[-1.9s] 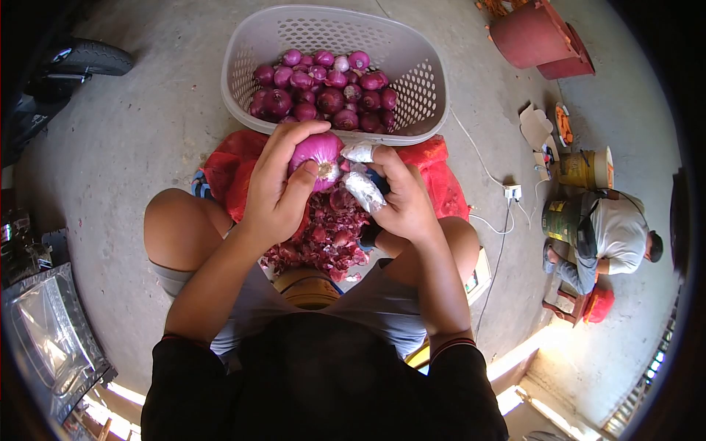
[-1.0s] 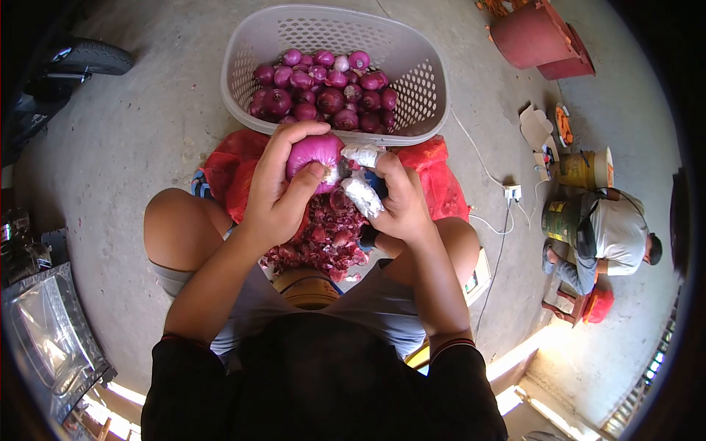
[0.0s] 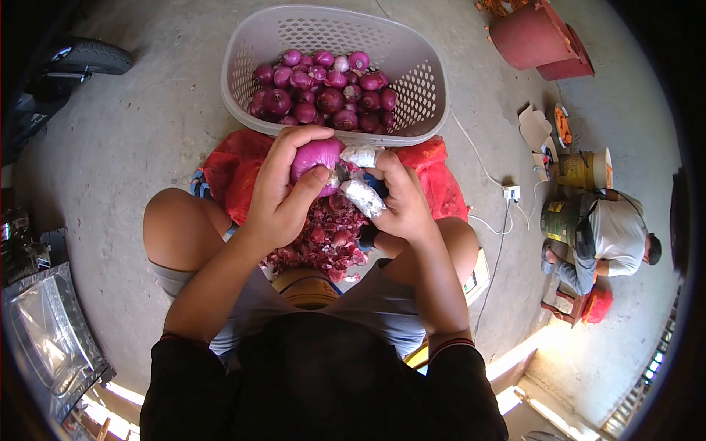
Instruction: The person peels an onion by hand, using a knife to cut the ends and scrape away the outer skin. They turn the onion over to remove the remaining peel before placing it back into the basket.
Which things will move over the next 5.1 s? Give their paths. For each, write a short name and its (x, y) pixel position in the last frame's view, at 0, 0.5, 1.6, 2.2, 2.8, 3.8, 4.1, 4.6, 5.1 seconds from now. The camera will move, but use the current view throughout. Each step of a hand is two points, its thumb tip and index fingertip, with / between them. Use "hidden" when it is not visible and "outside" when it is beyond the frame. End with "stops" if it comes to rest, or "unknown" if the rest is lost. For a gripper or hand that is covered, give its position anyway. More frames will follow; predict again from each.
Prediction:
small blue-handled knife: (367, 179) (376, 171) (374, 180) (394, 161) (396, 153) (378, 176) (373, 185) (381, 167) (378, 186)
left hand: (321, 170)/(327, 132) (322, 177)/(329, 139) (320, 175)/(327, 137) (318, 180)/(326, 140) (308, 178)/(299, 127) (324, 186)/(330, 162) (325, 187)/(324, 148) (326, 195)/(324, 170) (325, 195)/(331, 182)
right hand: (354, 199)/(355, 162) (357, 192)/(362, 156) (356, 198)/(352, 162) (376, 178)/(382, 142) (384, 160)/(388, 129) (360, 197)/(368, 151) (359, 200)/(366, 150) (365, 183)/(367, 150) (360, 203)/(362, 157)

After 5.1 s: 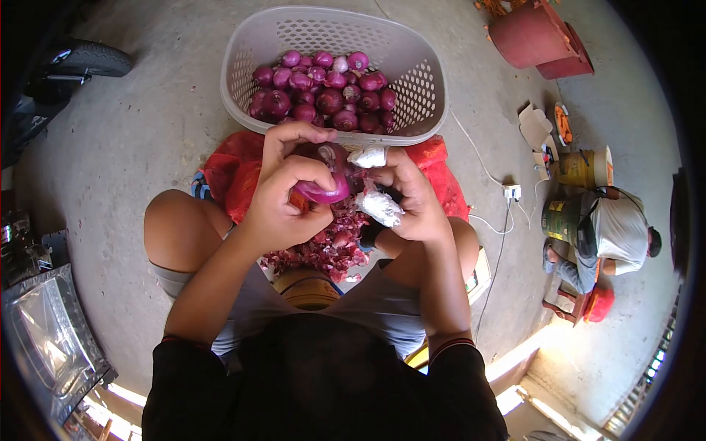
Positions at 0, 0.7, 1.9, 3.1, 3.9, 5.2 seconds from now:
small blue-handled knife: (377, 186) (398, 173) (401, 168) (390, 171) (385, 177) (388, 164)
left hand: (324, 196)/(329, 182) (335, 197)/(322, 193) (333, 192)/(312, 182) (334, 199)/(311, 181) (333, 199)/(322, 188) (325, 206)/(318, 181)
right hand: (359, 203)/(361, 157) (381, 188)/(390, 138) (369, 187)/(391, 145) (369, 190)/(383, 149) (369, 196)/(369, 158) (369, 179)/(378, 142)

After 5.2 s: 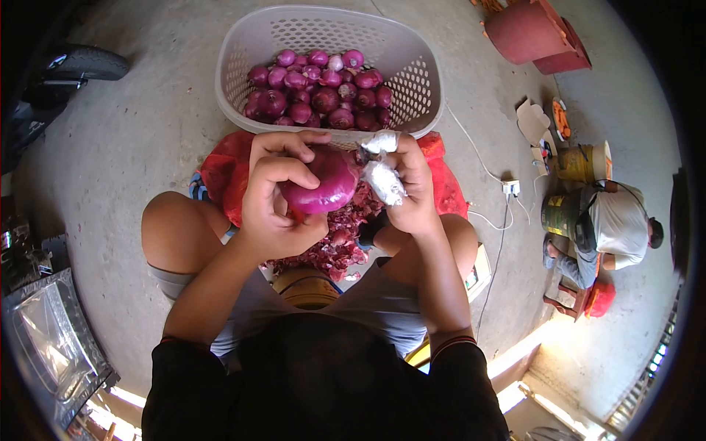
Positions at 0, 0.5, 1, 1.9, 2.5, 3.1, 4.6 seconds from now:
large red onion: (321, 180) (317, 162) (321, 178) (320, 179) (310, 180) (303, 211) (316, 171)
small blue-handled knife: (383, 161) (382, 174) (371, 173) (355, 189) (388, 150) (362, 205) (362, 169)
left hand: (320, 204)/(311, 179) (302, 163)/(305, 120) (299, 149)/(329, 139) (296, 151)/(328, 142) (334, 189)/(331, 173) (325, 207)/(332, 192) (298, 144)/(321, 129)
right hand: (364, 177)/(372, 139) (365, 187)/(374, 149) (359, 194)/(363, 164) (344, 214)/(345, 187) (349, 179)/(394, 142) (347, 207)/(350, 193) (355, 192)/(356, 170)

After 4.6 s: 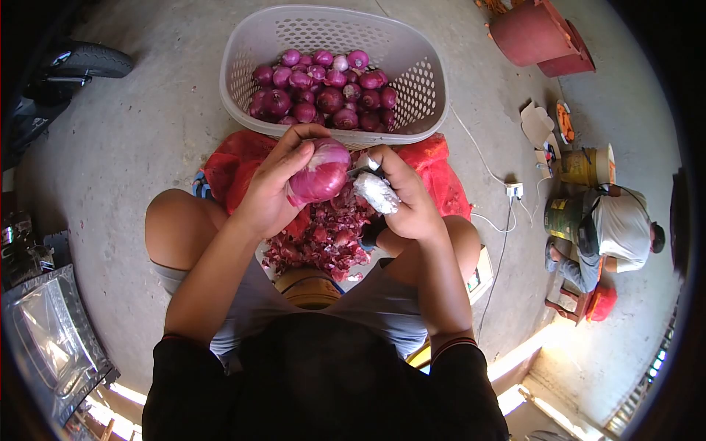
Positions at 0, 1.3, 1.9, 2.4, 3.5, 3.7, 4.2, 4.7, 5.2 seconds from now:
large red onion: (320, 171) (315, 183) (296, 158) (307, 160) (317, 166) (313, 163) (317, 165) (309, 156) (312, 156)
small blue-handled knife: (366, 170) (346, 198) (366, 151) (360, 160) (358, 177) (364, 171) (358, 177) (367, 169) (366, 161)
left hand: (303, 144)/(325, 129) (298, 137)/(329, 157) (270, 137)/(302, 119) (285, 142)/(314, 121) (312, 162)/(313, 126) (308, 159)/(307, 123) (314, 160)/(311, 126) (302, 143)/(299, 117) (315, 151)/(302, 122)
right hand: (359, 193)/(361, 171) (358, 221)/(352, 200) (367, 178)/(363, 150) (346, 186)/(357, 156) (348, 198)/(356, 184) (348, 196)/(359, 181) (346, 198)/(355, 180) (345, 195)/(364, 165) (341, 186)/(368, 162)

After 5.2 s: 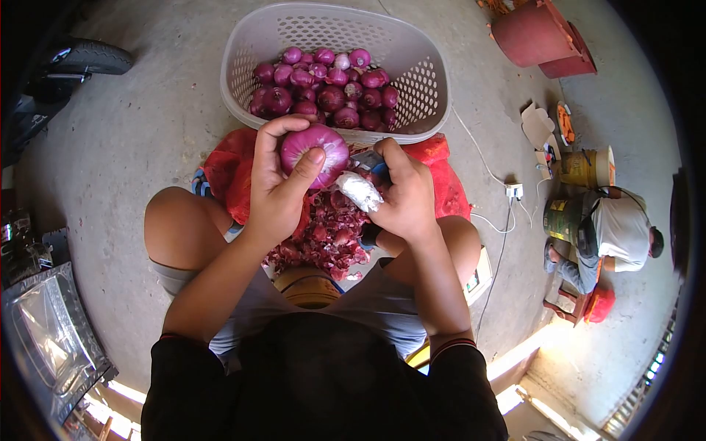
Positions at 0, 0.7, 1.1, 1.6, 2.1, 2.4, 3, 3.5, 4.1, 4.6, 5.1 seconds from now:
large red onion: (314, 155) (312, 155) (316, 156) (310, 154) (308, 153) (308, 153) (306, 152) (308, 152) (311, 153) (310, 153) (300, 145)
small blue-handled knife: (368, 161) (356, 169) (348, 181) (355, 169) (351, 168) (353, 175) (349, 167) (359, 183) (356, 170) (360, 169) (374, 160)
left hand: (318, 151)/(304, 121) (322, 156)/(304, 126) (319, 152)/(305, 124) (321, 155)/(301, 128) (321, 155)/(299, 129) (314, 151)/(299, 125) (319, 154)/(294, 128) (308, 143)/(295, 123) (313, 146)/(300, 124) (309, 141)/(296, 120) (280, 124)/(291, 120)
right hand: (343, 186)/(371, 162) (345, 190)/(361, 170) (348, 201)/(353, 176) (345, 189)/(362, 169) (343, 193)/(357, 174) (344, 196)/(355, 172) (342, 190)/(357, 173) (351, 201)/(358, 176) (345, 189)/(354, 166) (350, 190)/(359, 164) (365, 176)/(373, 141)

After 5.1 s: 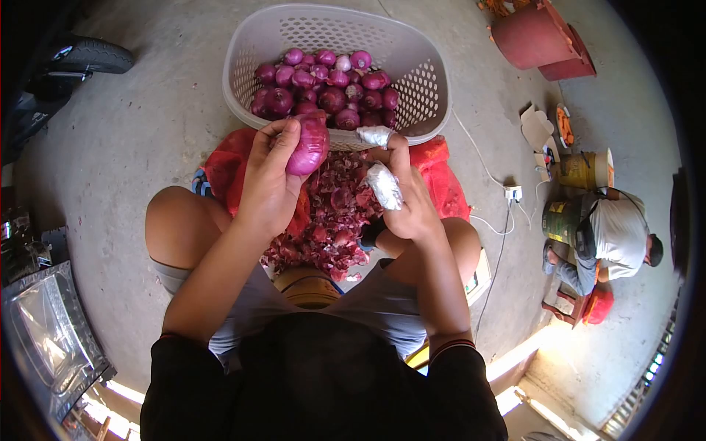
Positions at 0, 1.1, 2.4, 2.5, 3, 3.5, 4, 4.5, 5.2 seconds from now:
large red onion: (303, 146) (305, 153) (310, 158) stops
small blue-handled knife: (376, 161) (355, 168) (365, 169) (366, 169) (369, 169) (368, 170) (375, 168) (367, 174) (377, 161)
left hand: (284, 125)/(294, 121) (307, 137)/(286, 128) (315, 143)/(292, 130) (314, 142)/(293, 131) (305, 141)/(293, 129) (314, 144)/(293, 132) (305, 140)/(292, 128) (317, 145)/(289, 131) (313, 144)/(289, 132)
right hand: (367, 177)/(375, 142) (343, 186)/(345, 153) (350, 188)/(356, 153) (348, 186)/(356, 151) (354, 188)/(363, 147) (353, 191)/(355, 151) (361, 188)/(370, 146) (354, 192)/(359, 154) (358, 175)/(367, 137)

